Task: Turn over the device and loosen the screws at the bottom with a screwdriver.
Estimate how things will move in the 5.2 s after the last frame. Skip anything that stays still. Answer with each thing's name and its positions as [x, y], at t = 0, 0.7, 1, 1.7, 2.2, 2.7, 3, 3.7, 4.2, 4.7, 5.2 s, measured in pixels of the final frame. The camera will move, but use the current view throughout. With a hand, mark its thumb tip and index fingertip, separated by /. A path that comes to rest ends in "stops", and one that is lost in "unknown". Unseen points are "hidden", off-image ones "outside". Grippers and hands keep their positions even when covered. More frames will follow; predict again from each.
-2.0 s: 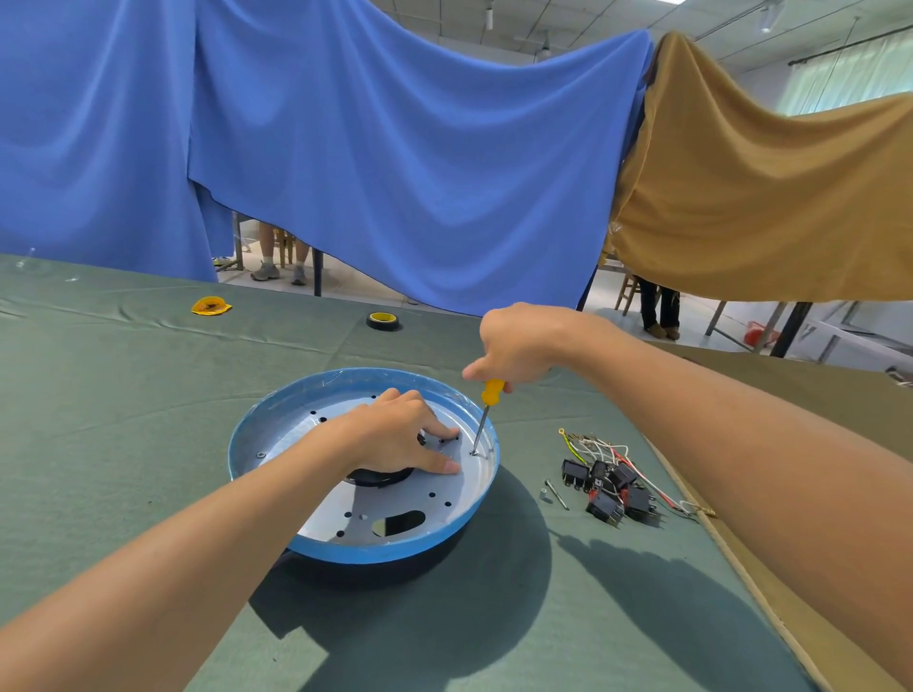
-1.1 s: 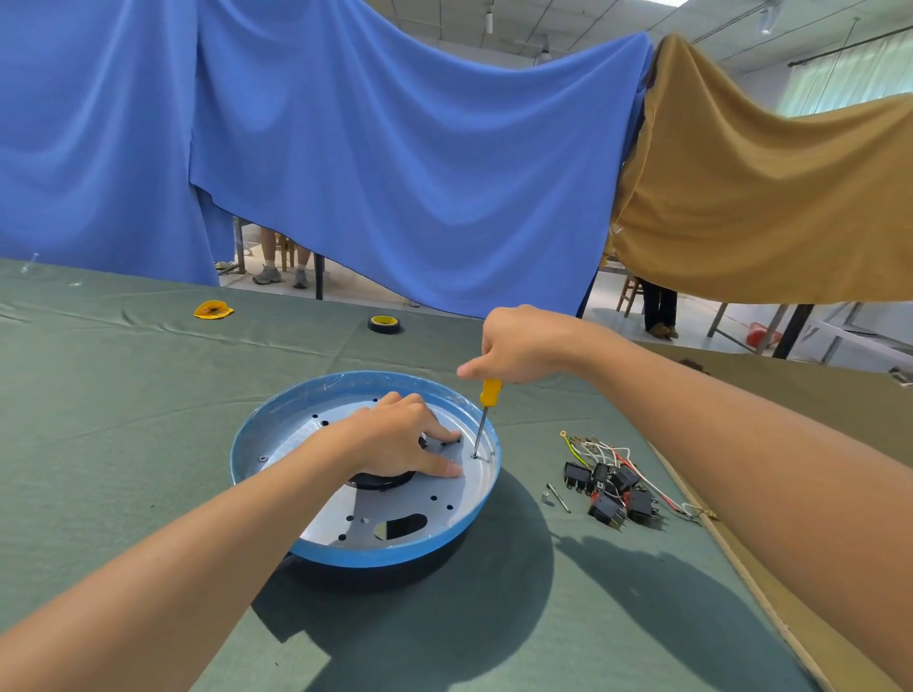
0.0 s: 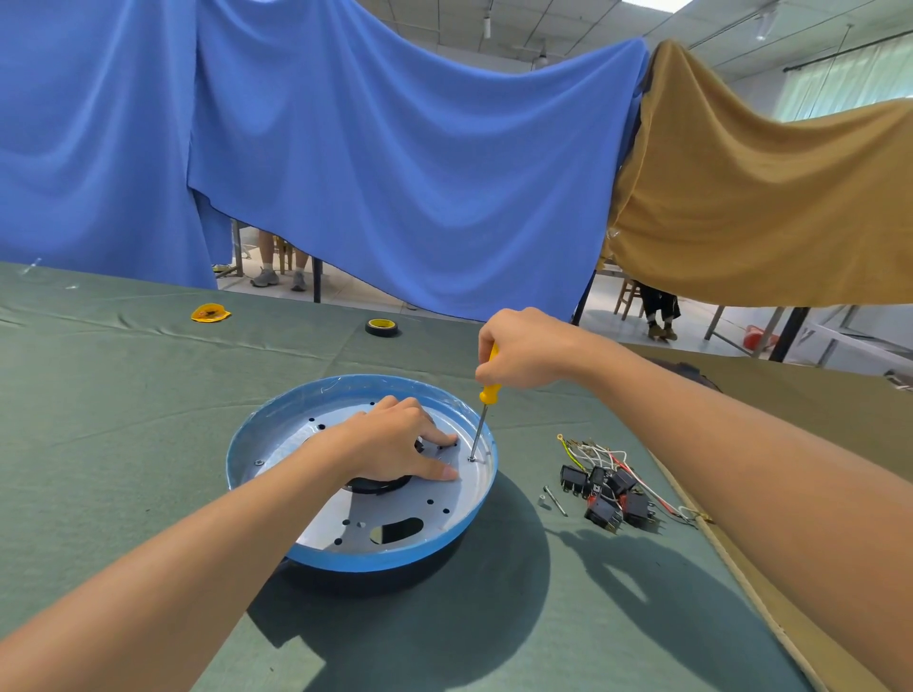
left hand: [458, 467]/[459, 429] [458, 467]/[458, 429] [456, 467]/[458, 429] [457, 467]/[459, 428] [457, 467]/[459, 429] [457, 468]/[459, 430] [457, 467]/[459, 429] [457, 469]/[459, 431] [465, 458]/[479, 443] [467, 458]/[481, 449] [470, 457]/[477, 450]
right hand: [480, 370]/[494, 366] [477, 369]/[498, 373] [472, 364]/[509, 372] [472, 363]/[506, 371] [480, 365]/[496, 358] [460, 371]/[493, 372] [464, 374]/[497, 378] [464, 371]/[485, 376] [462, 363]/[502, 371] [462, 359]/[513, 375] [472, 373]/[498, 373]

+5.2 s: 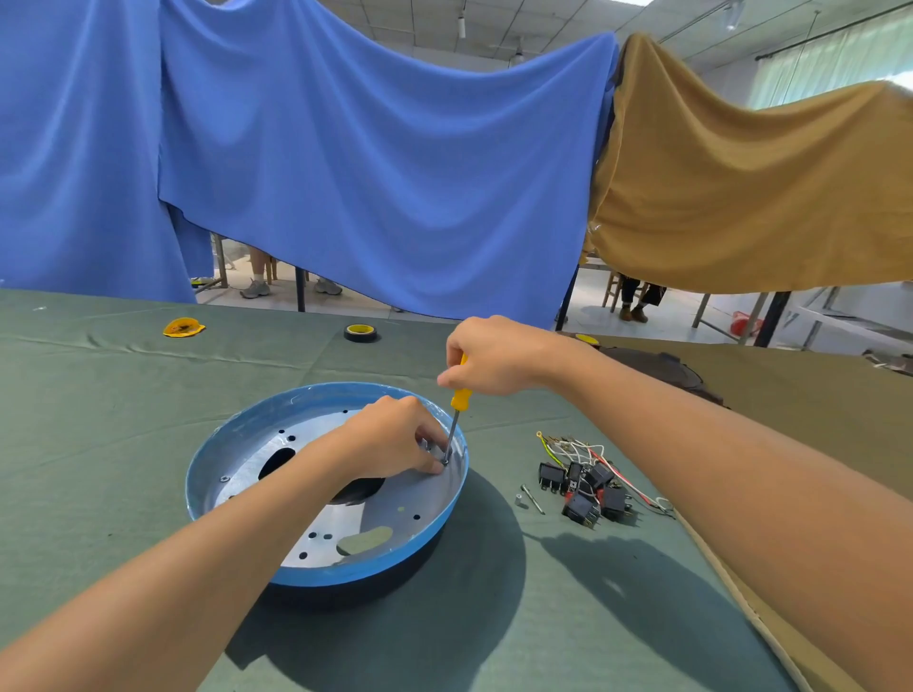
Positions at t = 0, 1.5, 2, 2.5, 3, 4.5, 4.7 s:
yellow-handled screwdriver: [459, 404] [460, 398] [462, 400] [461, 397] [463, 397] [477, 396] [475, 395]
left hand: [444, 461]/[452, 453] [452, 446]/[440, 444] [455, 443]/[440, 437] [459, 445]/[437, 447] [449, 442]/[450, 426] [458, 446]/[441, 452] [455, 446]/[453, 453]
right hand: [439, 376]/[468, 374] [452, 378]/[451, 366] [453, 383]/[450, 369] [451, 384]/[459, 376] [453, 385]/[454, 371] [472, 390]/[466, 364] [468, 388]/[461, 361]

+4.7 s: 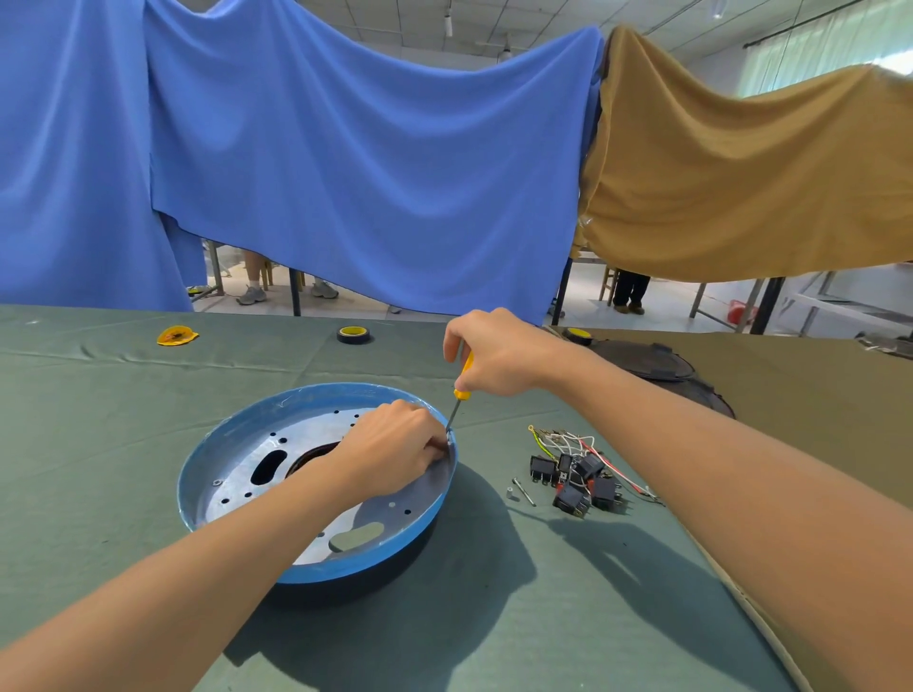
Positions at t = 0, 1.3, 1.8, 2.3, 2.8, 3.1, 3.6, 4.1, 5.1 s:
round blue metal device: [318, 482] [316, 484] [315, 482] [316, 484] [314, 486] [288, 473] [279, 475] [318, 477] [305, 467]
yellow-handled screwdriver: [462, 391] [525, 431] [518, 470] [516, 473] [478, 470] [460, 434] [452, 438] [484, 446] [469, 507]
long silver screw: hidden [467, 403] [480, 471] [481, 495] stops
left hand: [445, 442]/[444, 449] [460, 372]/[459, 379] [445, 420]/[447, 400] [419, 437]/[424, 398] [400, 452]/[366, 469] [387, 416]/[367, 457] [379, 423]/[368, 460] [409, 441]/[395, 472] [391, 428]/[389, 467]
right hand: [455, 384]/[447, 358] [465, 384]/[471, 390] [494, 478]/[511, 478] [453, 432]/[481, 455] [449, 458]/[449, 446] [432, 409]/[432, 400] [424, 414]/[419, 418] [458, 431]/[454, 435] [429, 457]/[443, 462]

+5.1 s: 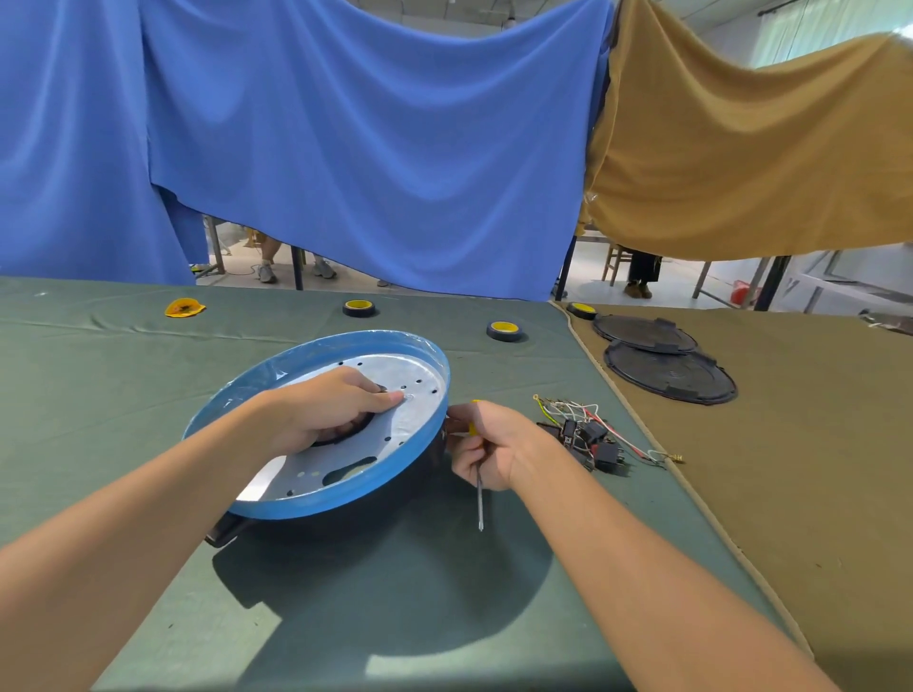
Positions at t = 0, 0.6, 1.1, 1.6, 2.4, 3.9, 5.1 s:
round blue metal device: [320, 425] [327, 439] [334, 444] [319, 428] [315, 443] [334, 435] [321, 418]
yellow-handled screwdriver: [476, 468] [513, 403] [463, 362] [426, 351] [429, 384] [447, 367] [521, 464]
left hand: [401, 392]/[399, 429] [414, 407]/[403, 441] [418, 419]/[402, 448] [407, 396]/[379, 425] [404, 418]/[383, 444] [399, 501]/[415, 425] [375, 480]/[391, 414]
right hand: [437, 421]/[451, 425] [500, 329]/[495, 357] [448, 311]/[473, 348] [406, 316]/[430, 317] [417, 344]/[431, 349] [437, 326]/[455, 333] [467, 443]/[462, 456]

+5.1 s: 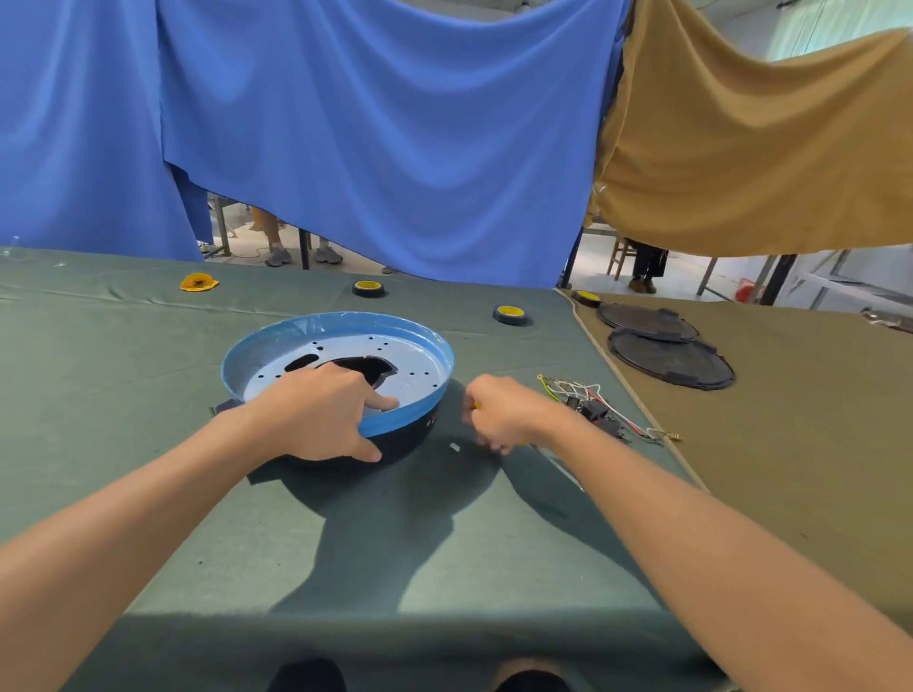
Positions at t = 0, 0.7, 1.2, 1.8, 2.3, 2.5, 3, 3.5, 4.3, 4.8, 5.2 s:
round blue metal device: [338, 382] [359, 383] [360, 385] [362, 388] [365, 394] [369, 395] [370, 397] [365, 406] stops
yellow-handled screwdriver: [525, 435] [537, 427] [494, 368] [483, 337] [479, 334] [480, 355] [462, 334] [468, 350] [488, 335] [477, 326] [469, 326]
left hand: [387, 444]/[402, 385] [436, 434]/[429, 396] [379, 459]/[380, 402] [457, 431]/[403, 415] [407, 429]/[427, 396] [401, 417]/[422, 398] [422, 408]/[427, 386] [419, 409]/[407, 400] [456, 408]/[446, 367] [458, 400]/[441, 359] [458, 401]/[441, 361]
right hand: [475, 414]/[469, 427] [480, 419]/[503, 421] [480, 338]/[473, 317] [491, 292]/[481, 282] [488, 290]/[486, 285] [502, 313]/[496, 308] [470, 284]/[471, 282] [485, 304]/[478, 312] [491, 278]/[487, 282] [477, 272]/[478, 276] [457, 280]/[484, 291]

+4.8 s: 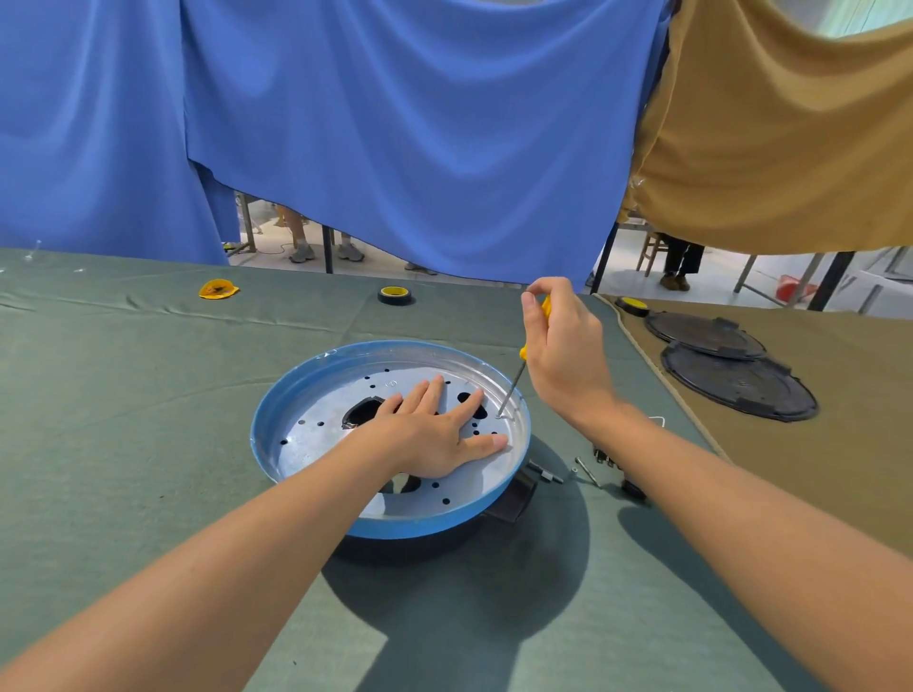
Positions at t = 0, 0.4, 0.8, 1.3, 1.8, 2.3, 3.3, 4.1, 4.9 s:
yellow-handled screwdriver: [526, 354] [516, 352] [515, 356] [517, 361] [510, 361] [510, 359] [516, 358] [510, 355] [506, 355]
right hand: [529, 291]/[528, 294] [503, 299]/[535, 312] [500, 328]/[539, 338] [512, 353]/[514, 356] [498, 343]/[514, 338] [494, 347]/[510, 340] [482, 318]/[537, 326] [497, 322]/[525, 328] [488, 327]/[517, 331]

